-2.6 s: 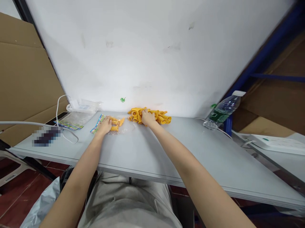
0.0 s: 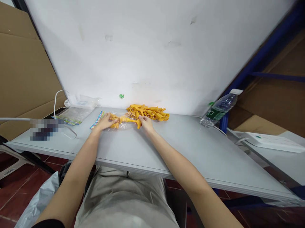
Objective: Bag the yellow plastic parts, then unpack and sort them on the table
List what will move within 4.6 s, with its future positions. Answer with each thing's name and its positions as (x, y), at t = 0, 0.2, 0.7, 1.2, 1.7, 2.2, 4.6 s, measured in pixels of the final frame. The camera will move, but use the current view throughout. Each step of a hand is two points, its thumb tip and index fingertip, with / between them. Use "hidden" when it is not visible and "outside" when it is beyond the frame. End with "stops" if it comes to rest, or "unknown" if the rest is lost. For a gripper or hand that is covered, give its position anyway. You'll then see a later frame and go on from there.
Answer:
yellow T-shaped plastic part: (132, 121) (128, 124) (125, 124) (117, 122) (115, 120) (115, 119) hidden
yellow T-shaped plastic part: hidden hidden (144, 118) (144, 118) (144, 118) hidden (148, 130)
left hand: (116, 120)/(112, 115) (113, 117)/(113, 115) (111, 116)/(112, 114) (109, 115)/(108, 111) (106, 115)/(105, 112) (106, 116)/(106, 114) (109, 113)/(112, 114)
right hand: (137, 113)/(139, 119) (132, 116)/(135, 121) (130, 119)/(131, 122) (122, 119)/(123, 120) (117, 119)/(120, 123) (118, 121)/(123, 125) (146, 119)/(143, 121)

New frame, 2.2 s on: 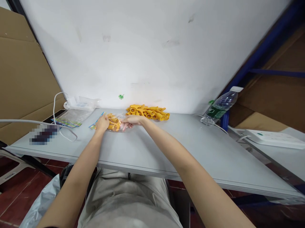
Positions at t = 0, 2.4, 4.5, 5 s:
yellow T-shaped plastic part: hidden (149, 130) (123, 121) (118, 119)
right hand: (118, 123)/(124, 126) (146, 119)/(143, 121) (128, 119)/(129, 118) (123, 120)/(126, 116)

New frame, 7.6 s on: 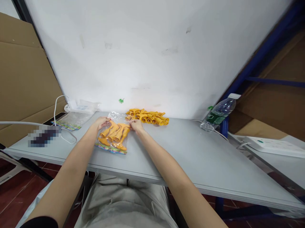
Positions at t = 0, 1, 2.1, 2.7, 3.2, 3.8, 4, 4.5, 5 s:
clear plastic bag with colorful header: (114, 134) (113, 137) (114, 136) (173, 103) (180, 113) (188, 126) stops
left hand: (112, 119)/(111, 119) (110, 119)/(109, 120) (116, 115)/(116, 112) (109, 116)/(107, 111) (114, 124)/(114, 118) (115, 125)/(116, 119) (114, 125)/(116, 119) (121, 119)/(119, 117) (135, 119)/(134, 115)
right hand: (128, 122)/(130, 123) (131, 127)/(130, 127) (120, 124)/(122, 125) (181, 106)/(180, 104) unknown

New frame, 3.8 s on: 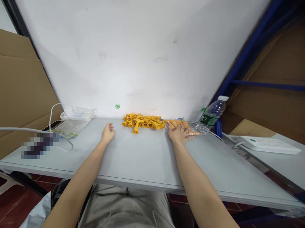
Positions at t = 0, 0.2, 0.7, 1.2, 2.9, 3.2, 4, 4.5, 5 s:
clear plastic bag with colorful header: (72, 127) (72, 127) (72, 127) (72, 127) hidden (102, 118) (100, 126) (101, 126) (105, 130)
yellow T-shaped plastic part: (137, 127) (137, 127) (137, 127) (137, 127) (137, 127) (138, 128) (137, 118) (130, 125) (127, 132)
left hand: (112, 131)/(113, 125) (111, 131)/(113, 125) (118, 125)/(116, 123) (131, 124)/(131, 120) unknown
right hand: (170, 126)/(180, 124) (171, 125)/(181, 124) (157, 122)/(159, 114) (146, 131)/(144, 126) (148, 131)/(144, 126) (137, 127)/(139, 129) (142, 120)/(144, 121) (137, 124)/(139, 125) (130, 130)/(132, 131)

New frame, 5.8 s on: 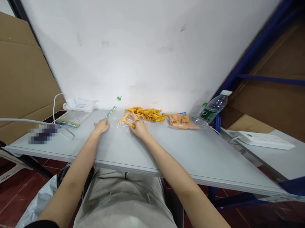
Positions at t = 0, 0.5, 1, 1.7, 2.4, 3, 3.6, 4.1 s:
clear plastic bag with colorful header: (119, 120) (121, 121) (120, 123) (123, 122) (117, 123) (115, 124) (114, 124) (112, 124)
yellow T-shaped plastic part: (127, 122) (121, 122) (116, 123) (115, 126) (113, 127) (113, 127) (112, 126) (110, 126)
right hand: (130, 126)/(132, 129) (123, 126)/(124, 124) (119, 127)/(120, 124) (118, 130)/(117, 126) (141, 121)/(139, 121) (142, 126)/(141, 120) (140, 123)/(139, 120) (142, 121)/(141, 116)

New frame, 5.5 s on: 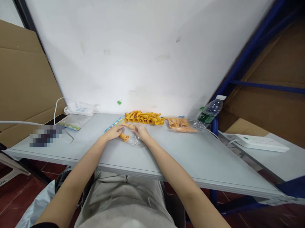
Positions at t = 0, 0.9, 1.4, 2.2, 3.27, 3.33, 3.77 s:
clear plastic bag with colorful header: (123, 132) (113, 129) (108, 128) stops
yellow T-shaped plastic part: (122, 136) (112, 134) (107, 132) (107, 131) stops
yellow T-shaped plastic part: (128, 125) (119, 124) (109, 123) stops
yellow T-shaped plastic part: hidden hidden hidden (128, 116) (128, 116) (128, 116) (135, 103)
right hand: (132, 131)/(130, 127) (119, 134)/(119, 133) (108, 131)/(109, 131) (129, 121)/(126, 116) (126, 120)/(125, 118) (126, 120)/(126, 118) (133, 104)/(134, 103)

